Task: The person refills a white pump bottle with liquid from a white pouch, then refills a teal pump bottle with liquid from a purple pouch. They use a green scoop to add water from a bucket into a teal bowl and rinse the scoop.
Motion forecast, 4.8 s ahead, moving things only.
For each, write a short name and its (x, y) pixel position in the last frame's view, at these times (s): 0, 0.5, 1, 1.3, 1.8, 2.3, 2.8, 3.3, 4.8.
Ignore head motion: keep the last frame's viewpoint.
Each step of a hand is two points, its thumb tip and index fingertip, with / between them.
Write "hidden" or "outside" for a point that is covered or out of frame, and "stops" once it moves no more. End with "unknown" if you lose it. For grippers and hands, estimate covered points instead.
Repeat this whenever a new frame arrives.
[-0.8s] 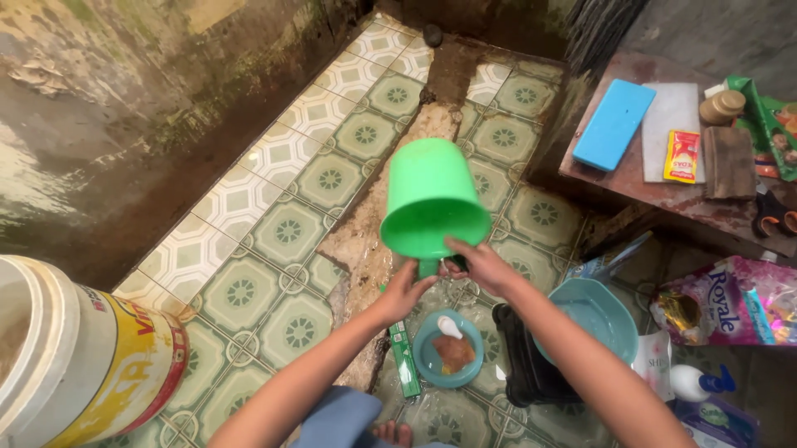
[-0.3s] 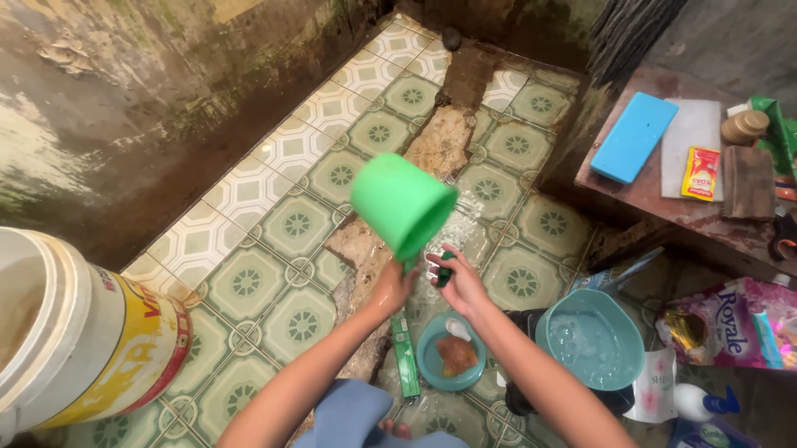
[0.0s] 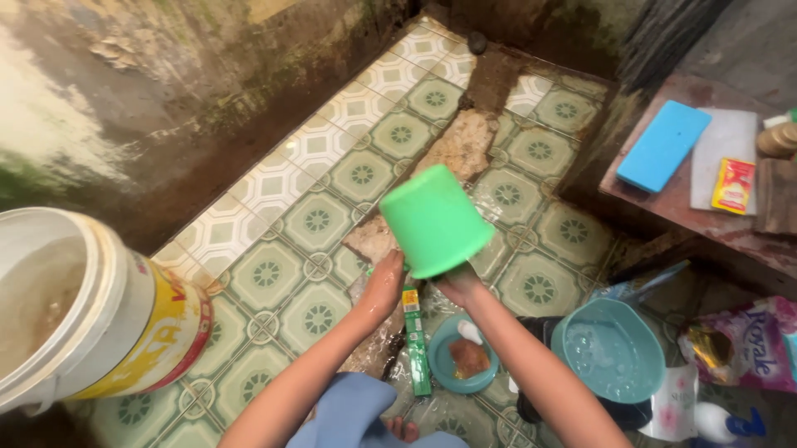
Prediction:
green plastic scoop: (435, 224) outside (54, 267) hidden hidden hidden hidden hidden hidden
dark green scouring pad: (440, 273) (405, 278) (474, 269) (569, 271) (598, 296) (629, 322) (660, 396) (579, 314) (535, 406)
left hand: (401, 272)/(407, 253) (63, 250)/(71, 251) (274, 174)/(288, 176) (518, 277)/(514, 273) (566, 325)/(559, 323) (563, 323)/(554, 323) (570, 320)/(560, 322) (554, 283)/(559, 311) (447, 348)/(445, 312)
right hand: (429, 249)/(421, 248) (400, 268)/(389, 263) (470, 259)/(464, 264) (584, 277)/(564, 262) (615, 318)/(594, 297) (664, 354)/(633, 325) (680, 403)/(659, 391) (586, 347)/(567, 325) (549, 414)/(534, 400)

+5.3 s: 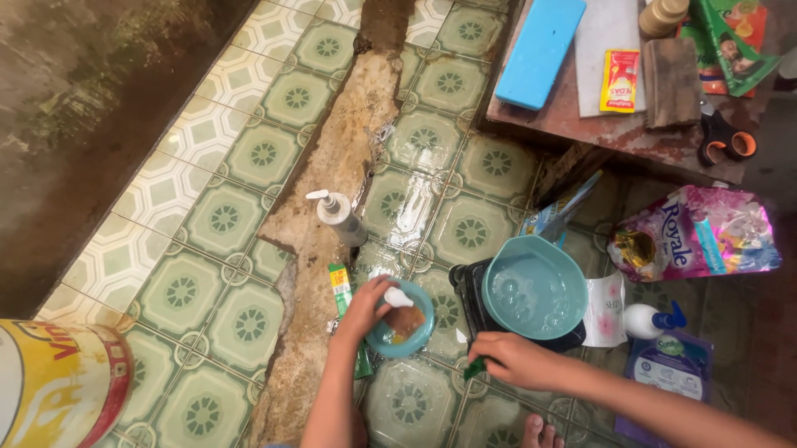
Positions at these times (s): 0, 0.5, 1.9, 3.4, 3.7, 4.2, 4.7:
dark green scouring pad: (474, 367) hidden (444, 238) (455, 350) stops
teal dish-shaped lid with white pump: (398, 317) (416, 268) (403, 262) (559, 291) (587, 294) (563, 294) (563, 294)
brown sponge pad: (403, 321) (422, 267) (410, 315) (422, 298) stops
left hand: (392, 305)/(397, 286) (391, 274)/(404, 247) (383, 239)/(377, 223) (520, 247)/(509, 225) (569, 253)/(554, 225) (564, 254)/(560, 222) (553, 256)/(555, 232)
right hand: (488, 366)/(473, 359) (416, 297)/(405, 289) (446, 275)/(430, 266) (625, 291)/(611, 261) (604, 287)/(595, 257) (584, 286)/(585, 261) (587, 283)/(587, 258)

